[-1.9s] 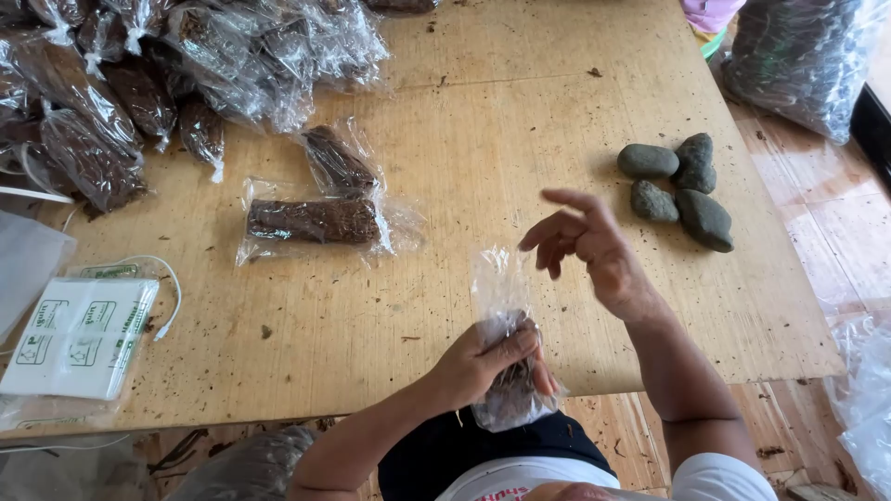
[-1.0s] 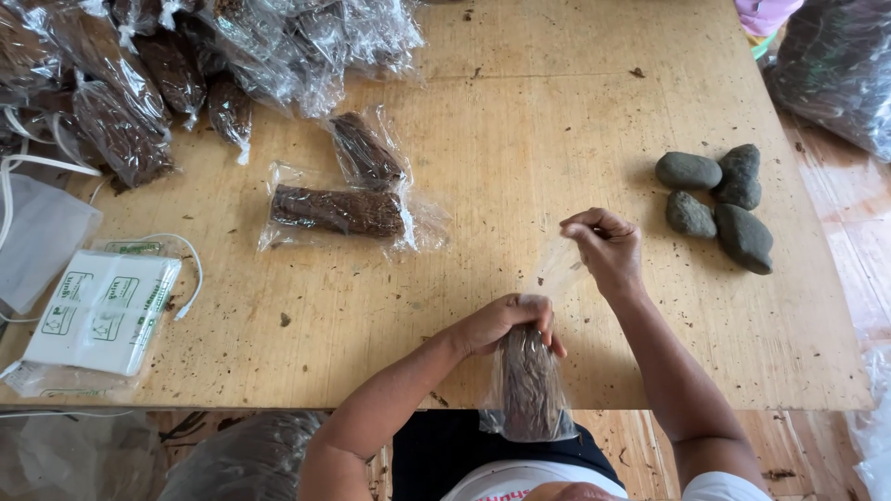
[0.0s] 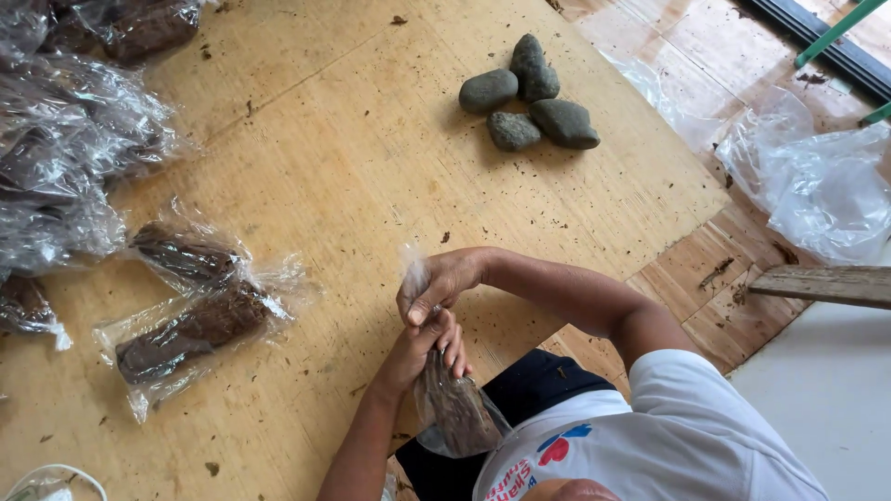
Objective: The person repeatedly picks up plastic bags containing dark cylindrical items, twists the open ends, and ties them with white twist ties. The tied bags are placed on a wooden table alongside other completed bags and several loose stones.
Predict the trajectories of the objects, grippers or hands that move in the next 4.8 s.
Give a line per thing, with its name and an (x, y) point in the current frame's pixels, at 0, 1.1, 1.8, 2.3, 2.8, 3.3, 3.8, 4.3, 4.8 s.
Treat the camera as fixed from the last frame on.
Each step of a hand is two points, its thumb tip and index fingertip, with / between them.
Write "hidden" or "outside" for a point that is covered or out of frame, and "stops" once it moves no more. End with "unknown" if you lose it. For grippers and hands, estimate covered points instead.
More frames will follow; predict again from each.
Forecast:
clear plastic bag of brown dried leaves: (455, 401) (423, 419) (350, 491) (498, 464) (475, 443) (475, 396) (454, 413) (439, 393) (437, 387)
left hand: (448, 308)/(439, 347) (428, 399)/(451, 384) (391, 452)/(385, 479) (410, 418)/(422, 404) (464, 380)/(466, 418) (442, 311)/(452, 316) (414, 304)/(422, 334) (409, 296)/(425, 321) (421, 295)/(435, 317)
right hand: (409, 326)/(408, 332) outside outside (514, 429)/(431, 454) (468, 422)/(454, 420) (422, 271)/(416, 282) (402, 302)/(383, 303) (407, 257)/(402, 258) (415, 253)/(399, 257)

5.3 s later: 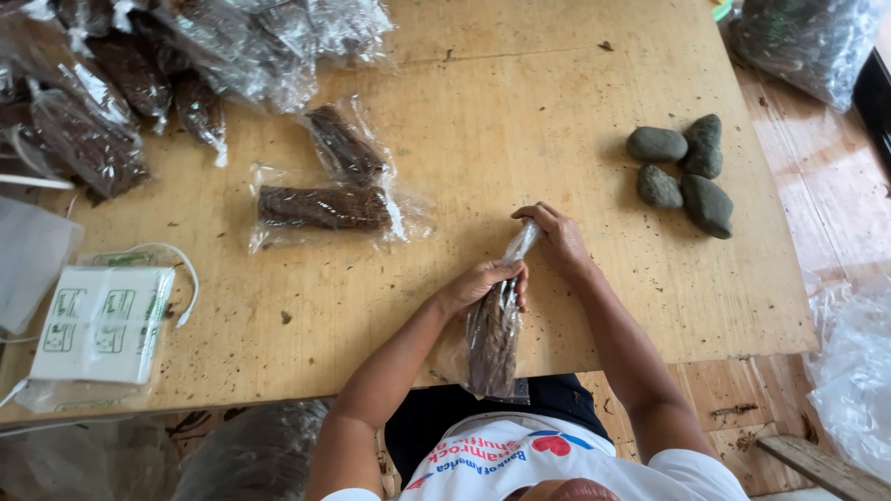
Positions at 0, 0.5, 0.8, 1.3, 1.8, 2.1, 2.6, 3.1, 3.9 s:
left hand: (523, 262)/(522, 285) (518, 259)/(518, 288) (518, 259)/(519, 282) (521, 258)/(524, 279) (518, 263)/(519, 285) (507, 256)/(513, 278) (504, 252)/(510, 275) (521, 267)/(521, 288) (516, 271)/(517, 294)
right hand: (519, 220)/(512, 213) (517, 216)/(508, 211) (519, 213)/(509, 210) (530, 213)/(517, 212) (532, 204)/(517, 206) (574, 190)/(542, 206) (524, 229)/(530, 257) (521, 249)/(516, 257) (527, 237)/(519, 245)

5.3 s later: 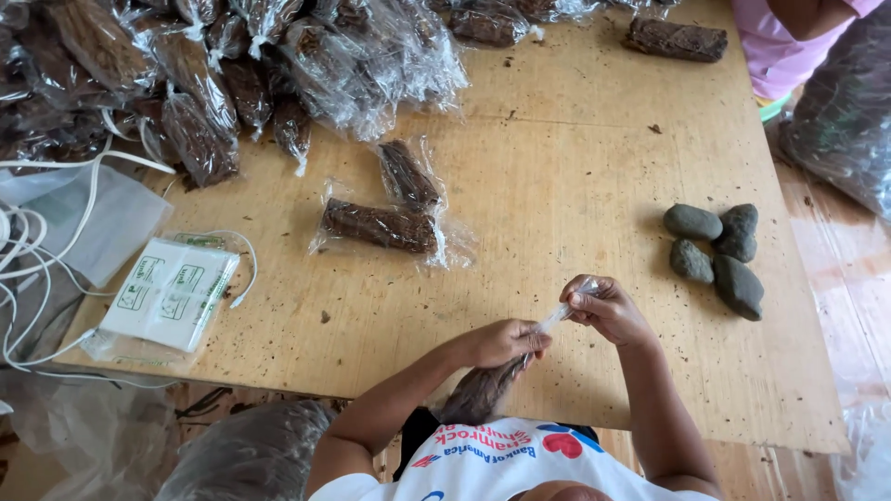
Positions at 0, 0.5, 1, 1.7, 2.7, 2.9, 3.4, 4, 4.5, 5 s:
clear plastic bag of brown dried leaves: (483, 390) (555, 427) (561, 412) (518, 358) (526, 220) (524, 242) (486, 331) (471, 344) (512, 331) (509, 342)
left hand: (547, 340)/(538, 359) (565, 443)/(552, 442) (562, 426)/(550, 424) (503, 371)/(509, 350) (519, 248)/(506, 246) (516, 255)/(507, 250) (516, 273)/(515, 271) (511, 284)/(509, 282) (518, 271)/(516, 266) (520, 277)/(517, 276)
right hand: (570, 299)/(566, 304) (616, 418)/(594, 414) (619, 416)/(588, 415) (578, 373)/(577, 365) (514, 259)/(516, 259) (516, 267)/(512, 268) (521, 278)/(510, 280) (512, 272)/(506, 274) (525, 263)/(519, 268) (518, 278)/(520, 275)

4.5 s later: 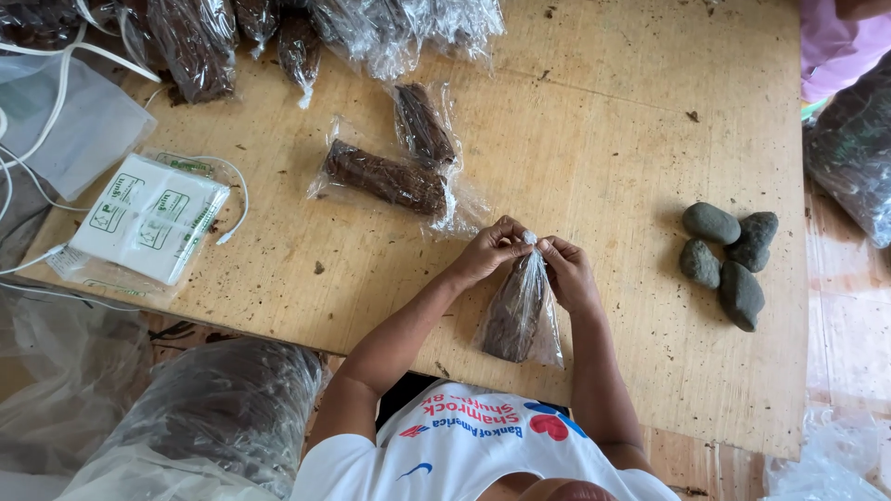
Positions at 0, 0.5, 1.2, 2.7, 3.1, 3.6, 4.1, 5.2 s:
clear plastic bag of brown dried leaves: (518, 309) (514, 320) (501, 307) (502, 306) (502, 307) (509, 312) (495, 272) (524, 212)
left hand: (534, 249)/(532, 243) (538, 257)/(534, 255) (522, 243)/(523, 240) (531, 249)/(536, 239) (532, 245)/(531, 237) (546, 246)/(547, 248) (491, 202)/(496, 201) (446, 178)/(446, 175)
right hand: (542, 241)/(535, 245) (533, 256)/(534, 253) (523, 248)/(528, 246) (562, 242)/(556, 245) (561, 240)/(555, 239) (556, 243)/(550, 243) (551, 239)/(539, 205) (550, 220)/(557, 202)

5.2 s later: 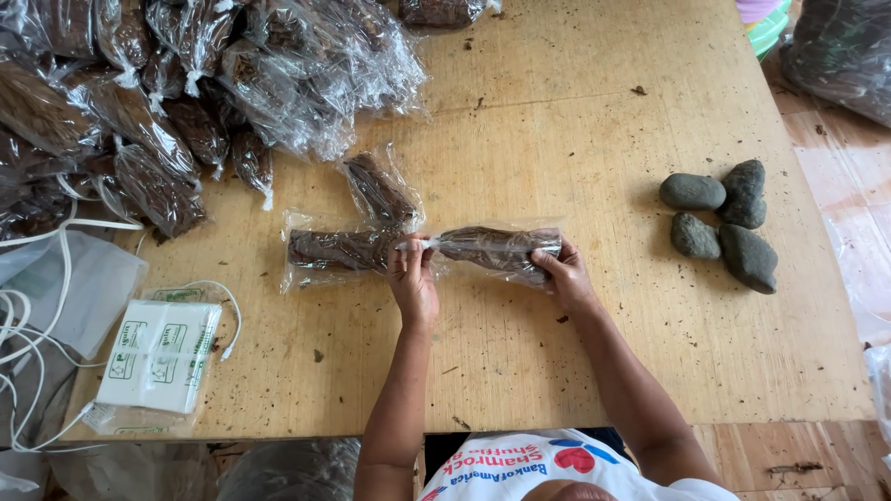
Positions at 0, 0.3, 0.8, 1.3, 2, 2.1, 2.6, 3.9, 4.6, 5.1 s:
clear plastic bag of brown dried leaves: (498, 250) (502, 247) (501, 252) (504, 253) (516, 251) (512, 253) (515, 247) hidden hidden hidden
clear plastic bag with long dark brown roll: (348, 250) (348, 250) (348, 250) (348, 250) (348, 250) (348, 250) (348, 250) (348, 250) (330, 249) (308, 273)
left hand: (414, 242)/(413, 239) (411, 239)/(415, 236) (461, 241)/(459, 227) (461, 244)/(463, 233) (495, 252)/(487, 237) (486, 251)/(478, 234) (491, 263)/(476, 245) (294, 170)/(232, 141) (363, 244)/(366, 245) (387, 228)/(401, 199)
right hand: (526, 249)/(528, 229) (543, 241)/(546, 221) (539, 234)/(535, 221) (550, 226)/(544, 223) (592, 212)/(550, 225) (576, 213)/(538, 223) (575, 222)/(561, 222) (575, 211)/(548, 221) (544, 226)/(530, 237) (538, 225)/(525, 234)

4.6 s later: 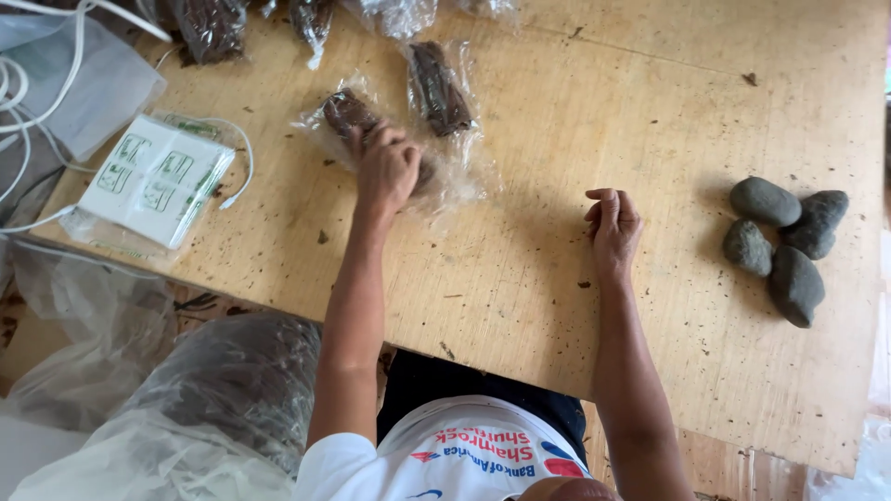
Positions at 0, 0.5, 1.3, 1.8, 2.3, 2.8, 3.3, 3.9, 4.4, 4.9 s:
clear plastic bag with long dark brown roll: (376, 142) (348, 158) (348, 158) (348, 158) (348, 158) hidden hidden hidden hidden hidden
clear plastic bag with short dark brown bundle: (439, 89) (439, 89) (477, 176) (472, 182) (473, 185) (465, 167) (477, 185) (444, 229) (510, 301) (503, 309)
left hand: (414, 146)/(415, 150) (442, 139)/(468, 112) (542, 195)/(534, 143) (537, 209)/(543, 166) (558, 230)/(561, 170) (499, 160)/(503, 147) (463, 140)/(470, 118) (446, 148)/(455, 143) (544, 213)/(546, 222) (533, 199)/(528, 198)
right hand: (610, 187)/(588, 195) (604, 185)/(585, 190) (543, 229)/(561, 188) (577, 209)/(604, 193) (616, 192)/(628, 184) (610, 218)/(610, 167) (558, 224)/(559, 189) (596, 241)/(560, 215) (567, 246)/(539, 199) (523, 276)/(502, 284)

